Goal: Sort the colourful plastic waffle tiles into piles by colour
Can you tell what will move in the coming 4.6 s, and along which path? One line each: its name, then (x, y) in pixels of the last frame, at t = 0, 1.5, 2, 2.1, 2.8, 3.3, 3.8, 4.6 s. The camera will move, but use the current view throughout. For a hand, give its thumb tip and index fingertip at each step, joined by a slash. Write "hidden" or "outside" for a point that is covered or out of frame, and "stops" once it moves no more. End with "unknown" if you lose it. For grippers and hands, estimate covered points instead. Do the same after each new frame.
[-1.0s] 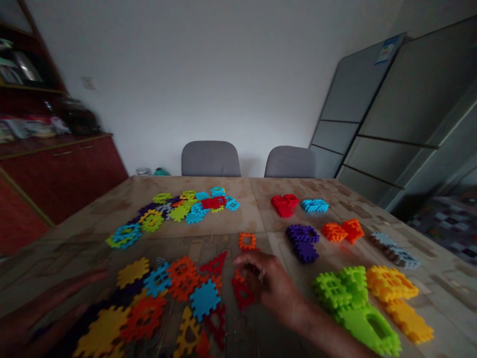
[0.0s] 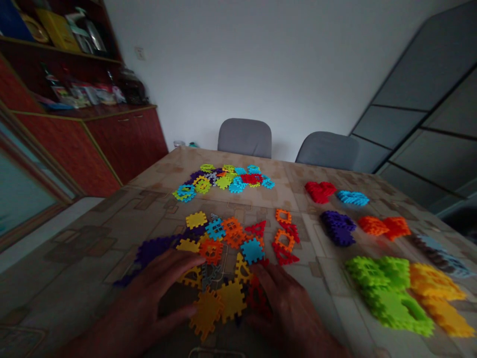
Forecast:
yellow solid square tile: (206, 312) (194, 326) (204, 324) (204, 324) hidden hidden hidden hidden
yellow solid square tile: (232, 299) (233, 308) (244, 294) (236, 300) (201, 326) (201, 326) (201, 326) hidden
yellow solid square tile: (188, 248) (188, 248) (188, 248) (188, 248) (186, 253) (189, 260) (193, 282) (200, 325)
orange triangle tile: (257, 296) (285, 275) stops
yellow triangle tile: (241, 268) (241, 268) (241, 268) (241, 268) (241, 268) (241, 266) (245, 254) (245, 258)
left hand: (194, 302)/(205, 262) (183, 338)/(213, 293) (188, 291)/(198, 266) (175, 265)/(182, 250) (179, 264)/(187, 237) (181, 278)/(186, 240) (190, 341)/(204, 289) (196, 220)/(199, 205)
right hand: (259, 315)/(246, 271) (237, 332)/(227, 282) (254, 312)/(247, 262) (247, 319)/(239, 266) (262, 283)/(249, 259) (252, 273)/(241, 258) (249, 285)/(238, 268) (243, 279)/(234, 283)

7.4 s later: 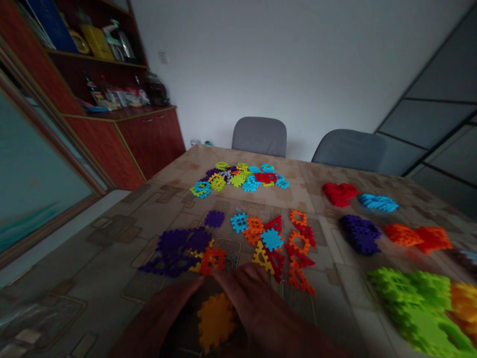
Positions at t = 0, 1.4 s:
left hand: (189, 347)/(196, 285) (200, 344)/(213, 296)
right hand: outside/(208, 272) (228, 339)/(232, 302)

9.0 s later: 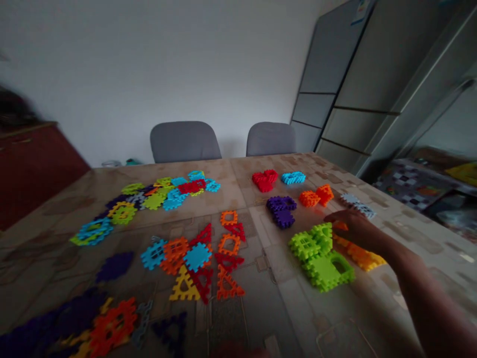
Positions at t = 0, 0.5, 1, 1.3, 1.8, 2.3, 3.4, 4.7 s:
orange window square tile: (114, 326) (114, 326) (114, 326) (136, 315) (132, 311) stops
light blue solid square tile: (198, 257) (198, 257) (198, 257) (189, 266) (177, 256) stops
orange arch frame tile: (229, 244) (229, 244) (230, 243) (225, 249) (214, 262) stops
purple triangle tile: (171, 332) (171, 332) (171, 332) (171, 332) (165, 341) (170, 328) outside hidden
right hand: (332, 225)/(324, 223) (276, 254)/(264, 234) (228, 239)/(227, 224) (205, 246)/(200, 232) outside outside/(155, 321) outside/(160, 347) outside

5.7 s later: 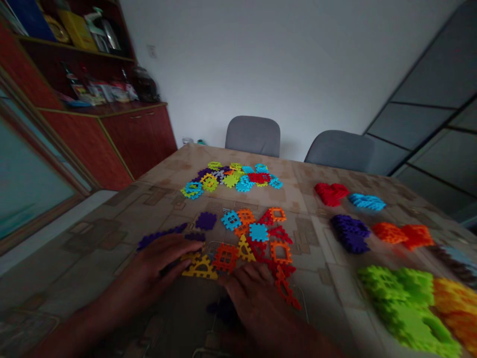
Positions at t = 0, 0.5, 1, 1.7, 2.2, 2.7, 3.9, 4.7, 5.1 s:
purple triangle tile: (160, 277) (160, 277) (165, 276) (247, 318) (242, 313) stops
purple triangle tile: (135, 283) (135, 283) (135, 283) (135, 283) (140, 280) (144, 280) (171, 303) (184, 323) (202, 318)
left hand: (189, 258)/(200, 244) (160, 244)/(170, 228) (158, 283)/(180, 259) (238, 328)/(271, 290) (149, 281)/(162, 253) (141, 286)/(154, 260) (162, 301)/(184, 286) (176, 314)/(201, 312) (186, 321)/(213, 306)
right hand: (222, 339)/(217, 289) (228, 331)/(218, 290) (251, 340)/(239, 283) (277, 306)/(266, 260) (256, 336)/(238, 294) (256, 324)/(236, 293) (265, 325)/(246, 286) (268, 324)/(243, 280) (271, 327)/(246, 275)

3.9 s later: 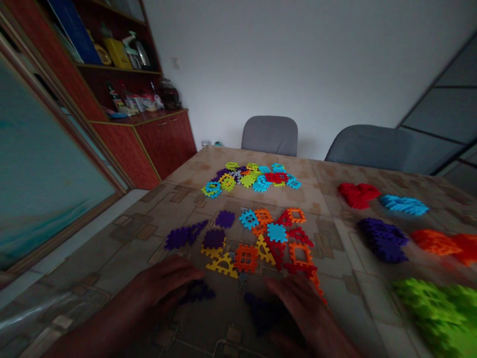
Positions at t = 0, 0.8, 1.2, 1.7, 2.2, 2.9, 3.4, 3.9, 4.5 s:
purple triangle tile: (196, 292) (208, 313) (224, 310) (267, 312) (260, 313) stops
purple triangle tile: (195, 231) (195, 231) (195, 231) (195, 231) (195, 232) (234, 274) (265, 288) stops
left hand: (189, 290)/(207, 278) (201, 304)/(223, 304) (210, 311)/(234, 300) (263, 326)/(269, 302) (191, 233)/(191, 218) (236, 295)/(238, 253) (251, 291)/(256, 267) (232, 278)/(241, 271) (251, 303)/(260, 300)
right hand: (285, 327)/(266, 285) (289, 327)/(262, 279) (292, 330)/(266, 274) (304, 315)/(283, 261) (264, 342)/(250, 296) (286, 312)/(268, 291) (283, 310)/(269, 289) (281, 297)/(266, 280) (278, 299)/(265, 283)

